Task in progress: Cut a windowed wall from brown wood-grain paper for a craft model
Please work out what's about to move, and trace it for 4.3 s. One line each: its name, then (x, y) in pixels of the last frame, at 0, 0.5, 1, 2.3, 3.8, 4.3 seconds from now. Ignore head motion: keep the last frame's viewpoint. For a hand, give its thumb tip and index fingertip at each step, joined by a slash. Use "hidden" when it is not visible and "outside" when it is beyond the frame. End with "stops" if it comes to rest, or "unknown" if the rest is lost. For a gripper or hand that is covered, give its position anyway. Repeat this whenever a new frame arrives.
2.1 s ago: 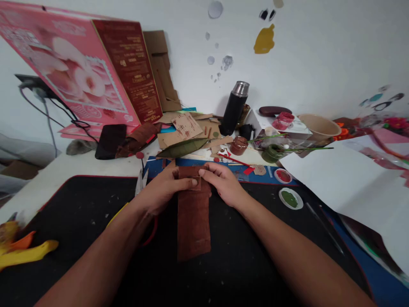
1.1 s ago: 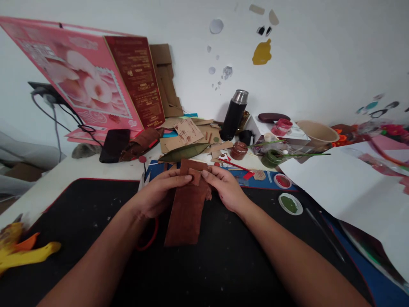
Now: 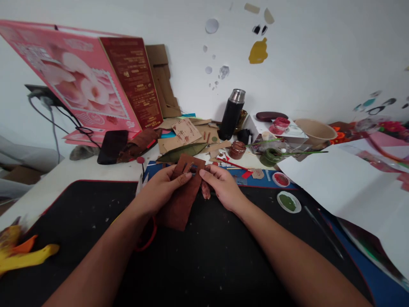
small brown paper square cutout: (189, 172) (190, 170) (196, 171) (197, 170) (210, 158) hidden
left hand: (195, 175)/(197, 172) (193, 173)/(192, 168) (198, 183)/(200, 169) (192, 173)/(199, 176) (178, 163)/(185, 157) (184, 165)/(187, 162)
right hand: (199, 170)/(200, 177) (201, 169)/(200, 177) (198, 171)/(200, 180) (200, 170)/(201, 177) (214, 158)/(216, 169) (201, 168)/(204, 177)

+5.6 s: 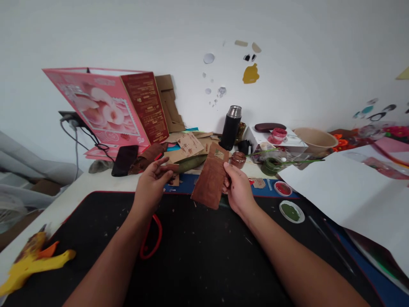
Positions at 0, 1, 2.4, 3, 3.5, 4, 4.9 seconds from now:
brown wood-grain paper strip: (210, 177) (215, 174) (200, 190) stops
left hand: (177, 170)/(171, 159) (186, 177)/(188, 178) (196, 175)/(199, 170) (192, 164)/(189, 158) (189, 175)/(197, 173) (190, 177)/(196, 177) (200, 174)/(199, 173)
right hand: (224, 162)/(226, 174) (228, 159)/(230, 172) (209, 173)/(211, 183) (211, 172)/(216, 185) (205, 181)/(212, 191) (204, 181)/(213, 192) (208, 176)/(213, 188)

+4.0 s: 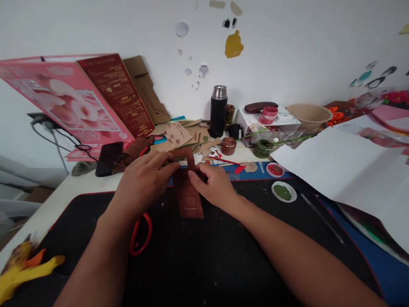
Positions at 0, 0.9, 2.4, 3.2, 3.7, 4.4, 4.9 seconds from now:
brown wood-grain paper strip: (187, 184) (186, 182) (177, 198) (178, 193) (175, 187) (190, 203) (187, 204)
left hand: (173, 169)/(180, 168) (180, 164)/(183, 163) (185, 182)/(192, 167) (184, 173)/(188, 156) (182, 166)/(183, 151) (190, 175)/(189, 169) (193, 176)/(196, 168)
right hand: (188, 171)/(199, 181) (191, 166)/(199, 177) (189, 175)/(189, 177) (200, 160)/(204, 165) (198, 158)/(197, 160) (195, 161)/(197, 167) (191, 165)/(195, 171)

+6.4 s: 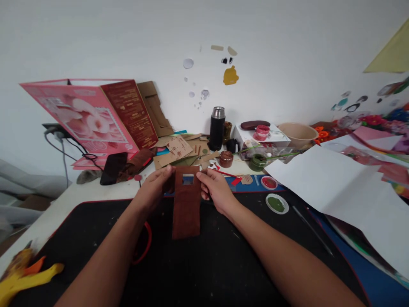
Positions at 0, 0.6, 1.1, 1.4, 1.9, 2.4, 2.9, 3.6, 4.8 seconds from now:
brown wood-grain paper strip: (187, 203) (184, 198) (190, 181) (188, 182) (180, 167) (171, 181) (172, 174) (169, 175) (187, 162)
left hand: (177, 167)/(183, 175) (181, 170)/(185, 175) (187, 187)/(188, 181) (181, 189)/(183, 178) (161, 163)/(159, 163) (154, 159)/(151, 162) (160, 161)/(157, 164) (158, 161)/(155, 163) (180, 176)/(179, 169)
right hand: (196, 172)/(200, 179) (190, 177)/(194, 183) (207, 161)/(206, 172) (212, 157)/(212, 169) (202, 165)/(204, 176) (188, 180)/(190, 187) (187, 180)/(187, 187) (188, 180)/(191, 188) (202, 164)/(204, 180)

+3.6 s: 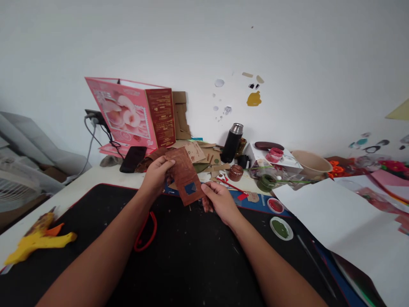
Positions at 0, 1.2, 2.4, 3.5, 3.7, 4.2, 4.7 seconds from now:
brown wood-grain paper strip: (185, 176) (203, 167) (203, 173) (184, 164) (183, 162) (174, 147) (192, 208)
green utility knife: (216, 208) (216, 208) (216, 208) (203, 198) (209, 193) (206, 201) (214, 207)
left hand: (178, 161)/(174, 162) (194, 178)/(194, 172) (200, 181)/(195, 183) (183, 163)/(182, 164) (181, 160)/(178, 162) (171, 147)/(172, 150) (196, 204)/(192, 204)
right hand: (202, 184)/(201, 193) (217, 172)/(215, 187) (212, 175)/(211, 183) (190, 199)/(188, 196) (198, 188)/(196, 191) (199, 204)/(199, 199) (218, 215)/(216, 208)

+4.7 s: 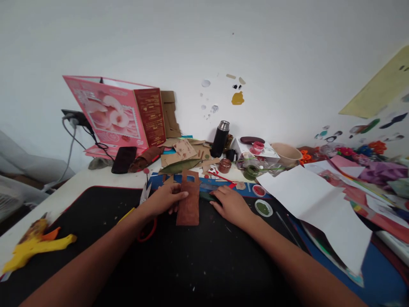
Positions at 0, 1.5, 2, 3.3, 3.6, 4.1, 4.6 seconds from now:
green utility knife: (208, 197) (229, 202) (225, 203) (239, 201) stops
clear plastic ruler: (210, 187) (210, 187) (210, 187) hidden (219, 182) (210, 146) (196, 197)
left hand: (193, 194)/(189, 196) (184, 214)/(190, 209) (181, 214)/(187, 207) (214, 183)/(214, 182) (216, 185)/(219, 185) (213, 145)/(213, 144) (189, 197)/(195, 196)
right hand: (212, 203)/(210, 197) (226, 193)/(227, 197) (222, 194)/(223, 199) (239, 190)/(234, 196) (238, 190)/(233, 196) (238, 191)/(234, 197) (235, 193)/(232, 197)

